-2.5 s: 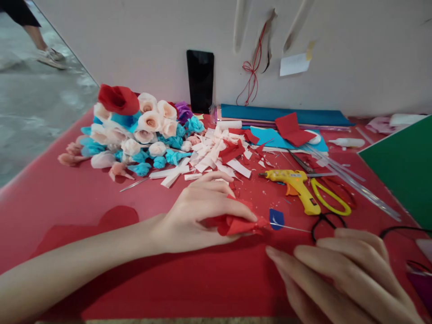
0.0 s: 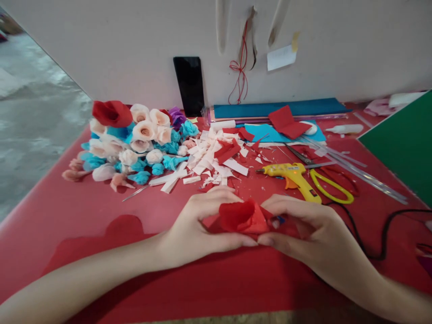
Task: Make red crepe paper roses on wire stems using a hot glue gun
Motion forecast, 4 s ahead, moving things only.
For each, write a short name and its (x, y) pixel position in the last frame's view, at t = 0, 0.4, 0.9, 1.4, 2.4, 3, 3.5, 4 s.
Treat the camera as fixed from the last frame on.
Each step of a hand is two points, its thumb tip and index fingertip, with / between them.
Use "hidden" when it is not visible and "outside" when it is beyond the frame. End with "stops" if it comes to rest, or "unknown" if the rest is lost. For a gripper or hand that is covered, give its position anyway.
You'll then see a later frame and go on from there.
red crepe paper rose on wire stem: (244, 219) (243, 229) (242, 229) (235, 221) (241, 222) (240, 213) (241, 212) (218, 214)
left hand: (256, 247)/(251, 225) (252, 251)/(244, 244) (255, 258)/(248, 239) (247, 229)/(255, 222) (248, 230)/(255, 220) (247, 223)/(249, 213) (248, 222)/(249, 210) (224, 222)/(225, 210)
right hand: (255, 236)/(262, 228) (256, 256)/(263, 239) (257, 253)/(262, 245) (261, 234)/(262, 231) (259, 229)/(262, 227) (258, 220)/(260, 217) unknown

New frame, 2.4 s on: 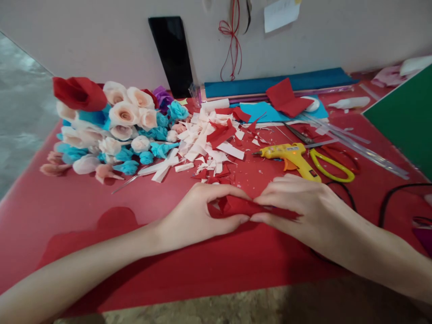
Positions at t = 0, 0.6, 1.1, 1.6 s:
red crepe paper rose on wire stem: (236, 207) (235, 199) (237, 197) (212, 201)
left hand: (243, 216)/(251, 204) (243, 208)/(245, 198) (244, 206)/(245, 195) (219, 208)/(220, 196)
right hand: (255, 214)/(259, 211) (255, 204)/(257, 201) unknown

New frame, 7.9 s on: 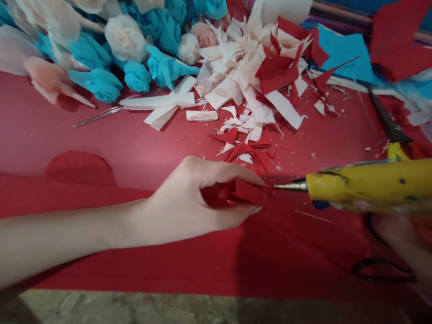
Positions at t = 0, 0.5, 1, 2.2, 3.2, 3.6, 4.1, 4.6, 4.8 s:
red crepe paper rose on wire stem: (244, 192) (244, 191) (245, 193) (249, 205) (247, 202) stops
yellow hot glue gun: hidden hidden outside (371, 147) stops
left hand: (255, 208)/(261, 189) (253, 208)/(260, 190) (254, 206)/(261, 192) (249, 216)/(270, 209) (248, 220)/(270, 206) (247, 218)/(273, 205) (243, 218)/(266, 206) stops

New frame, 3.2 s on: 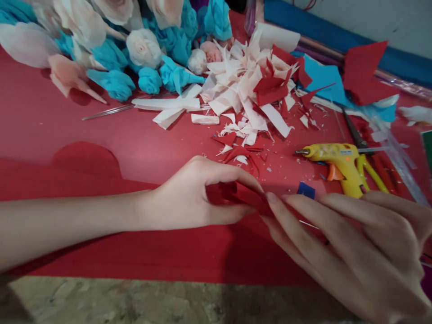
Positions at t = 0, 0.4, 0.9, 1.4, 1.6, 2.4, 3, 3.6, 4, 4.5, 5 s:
left hand: (244, 209)/(262, 197) (242, 208)/(264, 196) (239, 208)/(259, 197) (243, 206)/(262, 198) (240, 207)/(261, 197) (244, 208)/(261, 197) (249, 204)/(263, 200) (249, 205)/(264, 202) (254, 208)/(261, 202) (256, 203)/(262, 199) (254, 204)/(262, 198)
right hand: (289, 211)/(269, 210) (279, 206)/(277, 196) (282, 213)/(270, 201) (278, 213)/(269, 200) (282, 223)/(275, 211) (289, 214)/(283, 199) (279, 211)/(283, 198) (281, 215)/(279, 202) (298, 200)/(316, 198) (315, 193)/(332, 198) (319, 178)/(307, 199)

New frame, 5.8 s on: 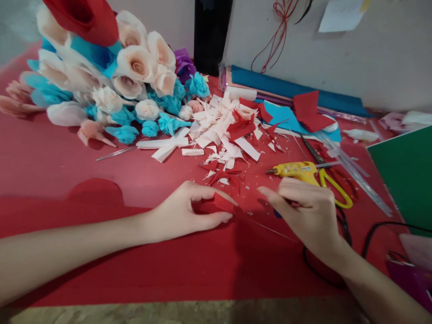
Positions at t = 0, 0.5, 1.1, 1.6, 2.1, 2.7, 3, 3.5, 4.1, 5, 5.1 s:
red crepe paper rose on wire stem: (221, 203) (223, 206) (279, 168) (305, 159) (381, 187) (347, 181) (352, 177) (361, 192) (358, 198) (306, 175) (305, 187)
left hand: (228, 216)/(237, 209) (230, 218)/(241, 211) (275, 214)/(271, 176) (299, 189)/(302, 184) (311, 222)/(310, 208) (292, 192)/(284, 203) (265, 173)/(263, 189) (269, 167)/(275, 166) (251, 149)/(229, 167) (291, 212)/(298, 190) (291, 220)/(301, 195)
right hand: (263, 192)/(284, 214) (253, 205)/(241, 198) (295, 190)/(280, 205) (309, 190)/(282, 188) (304, 202)/(296, 204) (291, 197)/(289, 214) (298, 198)/(286, 201) (290, 207)/(268, 183) (288, 227)/(267, 187) (277, 207)/(269, 214) (277, 207)/(269, 207)

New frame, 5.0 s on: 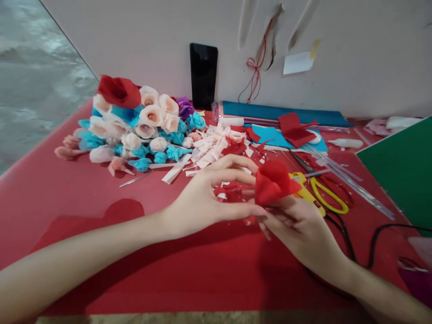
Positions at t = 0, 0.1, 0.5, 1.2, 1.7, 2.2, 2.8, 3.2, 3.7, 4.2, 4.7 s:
red crepe paper rose on wire stem: (273, 184) (274, 193) (273, 221) (266, 207) (246, 209) (260, 227) (259, 223) (251, 222) (257, 214) (263, 210) (254, 210)
left hand: (262, 212)/(264, 195) (263, 218)/(266, 199) (262, 222)/(275, 206) (240, 199)/(269, 172) (230, 199)/(269, 188) (251, 225)/(270, 210) (228, 213)/(290, 198) (259, 218)/(269, 205) (254, 214)/(265, 199) (255, 207)/(265, 208) (254, 192)/(270, 195)
right hand: (256, 210)/(251, 217) (256, 210)/(250, 211) (256, 214)/(254, 220) (273, 198)/(259, 194) (271, 202)/(260, 196) (300, 215)/(282, 205) (304, 222)/(285, 207) (294, 212)/(280, 208) (287, 206)/(275, 204) (290, 211)/(280, 205) (284, 201)/(277, 197)

